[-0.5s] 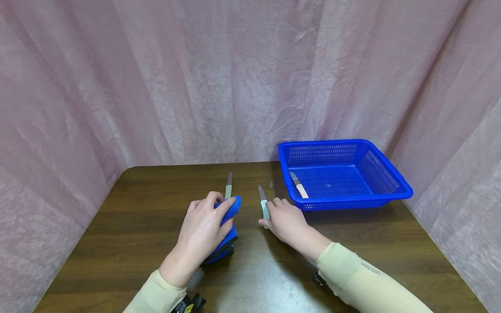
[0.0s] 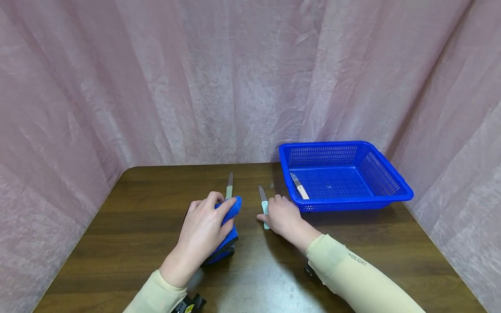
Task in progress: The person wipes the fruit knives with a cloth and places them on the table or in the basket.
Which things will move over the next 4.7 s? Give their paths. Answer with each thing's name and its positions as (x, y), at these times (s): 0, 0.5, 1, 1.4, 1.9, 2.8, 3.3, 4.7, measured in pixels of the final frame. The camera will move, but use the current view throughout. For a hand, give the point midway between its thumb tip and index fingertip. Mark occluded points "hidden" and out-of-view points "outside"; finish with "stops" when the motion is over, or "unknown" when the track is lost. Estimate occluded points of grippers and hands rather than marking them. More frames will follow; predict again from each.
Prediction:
blue cloth with black trim: (225, 234) (225, 234) (225, 234) (227, 233) (235, 231) (239, 235) (240, 238) (230, 232)
left hand: (232, 208) (232, 208) (231, 207) (234, 205) (241, 202) (248, 209) (249, 211) (235, 205)
right hand: (263, 212) (269, 213) (271, 218) (271, 219) (272, 213) (274, 213) (272, 214) (276, 212)

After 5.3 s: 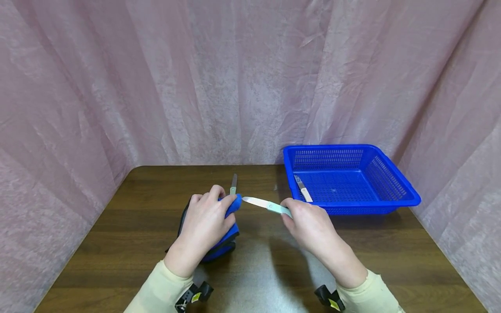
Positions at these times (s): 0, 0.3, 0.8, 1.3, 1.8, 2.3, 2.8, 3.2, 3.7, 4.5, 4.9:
blue cloth with black trim: (227, 231) (226, 229) (239, 235) (245, 240) (243, 239) (238, 238) (235, 236) (231, 234) (228, 232) stops
left hand: (231, 204) (230, 200) (247, 208) (253, 214) (250, 213) (245, 211) (241, 208) (237, 206) (233, 204) (231, 201) (231, 201)

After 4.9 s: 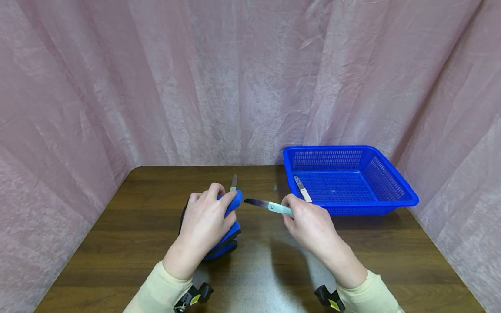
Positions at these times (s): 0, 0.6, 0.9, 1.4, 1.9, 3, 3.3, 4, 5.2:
blue cloth with black trim: (227, 230) (227, 229) (227, 229) (229, 230) (234, 232) (245, 241) (244, 241) (238, 238) (227, 231)
left hand: (232, 200) (232, 200) (232, 199) (234, 201) (240, 203) (255, 215) (254, 216) (247, 211) (232, 204)
right hand: (282, 212) (283, 211) (279, 210) (278, 209) (278, 214) (273, 220) stops

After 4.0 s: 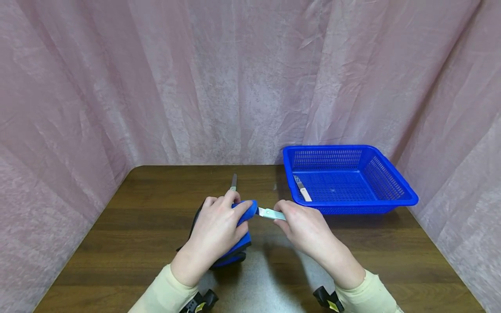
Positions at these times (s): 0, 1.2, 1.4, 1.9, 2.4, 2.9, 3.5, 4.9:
blue cloth with black trim: (238, 237) (227, 231) (226, 230) (232, 231) (244, 239) (243, 239) (239, 238) (230, 232)
left hand: (246, 211) (232, 203) (230, 202) (238, 202) (253, 212) (253, 213) (248, 211) (235, 204)

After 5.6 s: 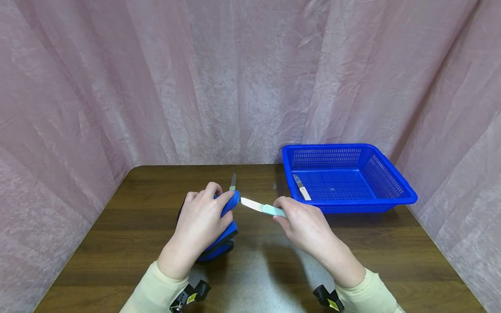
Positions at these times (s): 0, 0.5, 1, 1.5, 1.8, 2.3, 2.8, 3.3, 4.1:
blue cloth with black trim: (225, 229) (223, 226) (223, 225) (224, 226) (225, 233) (227, 236) stops
fruit knife with light blue handle: (267, 209) (268, 208) (272, 204) (282, 195) (291, 190) (312, 178) (327, 174) (334, 171) (333, 175)
left hand: (229, 201) (227, 198) (227, 197) (228, 198) (230, 205) (233, 207) stops
right hand: (272, 214) (274, 213) (277, 210) (288, 201) (294, 196) (313, 184) (328, 179) (337, 178) (337, 177)

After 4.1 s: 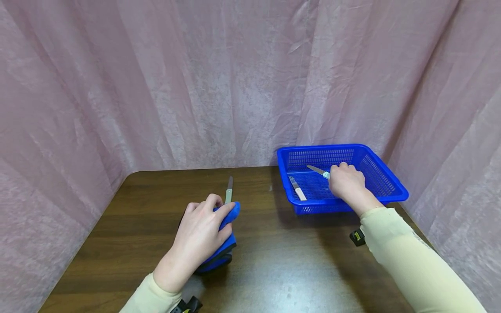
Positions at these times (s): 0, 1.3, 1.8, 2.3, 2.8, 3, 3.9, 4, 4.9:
blue cloth with black trim: (224, 240) (222, 243) (221, 243) (220, 244) (218, 245) (218, 245) (213, 244) (212, 243) (201, 243)
fruit knife with light blue handle: (326, 175) (326, 188) stops
left hand: (229, 213) (228, 215) (227, 216) (226, 216) (224, 217) (223, 217) (218, 217) (217, 217) (206, 216)
right hand: (330, 177) (328, 196) (326, 197) (326, 198) (323, 189) (322, 182) (307, 169) (305, 169) (265, 183)

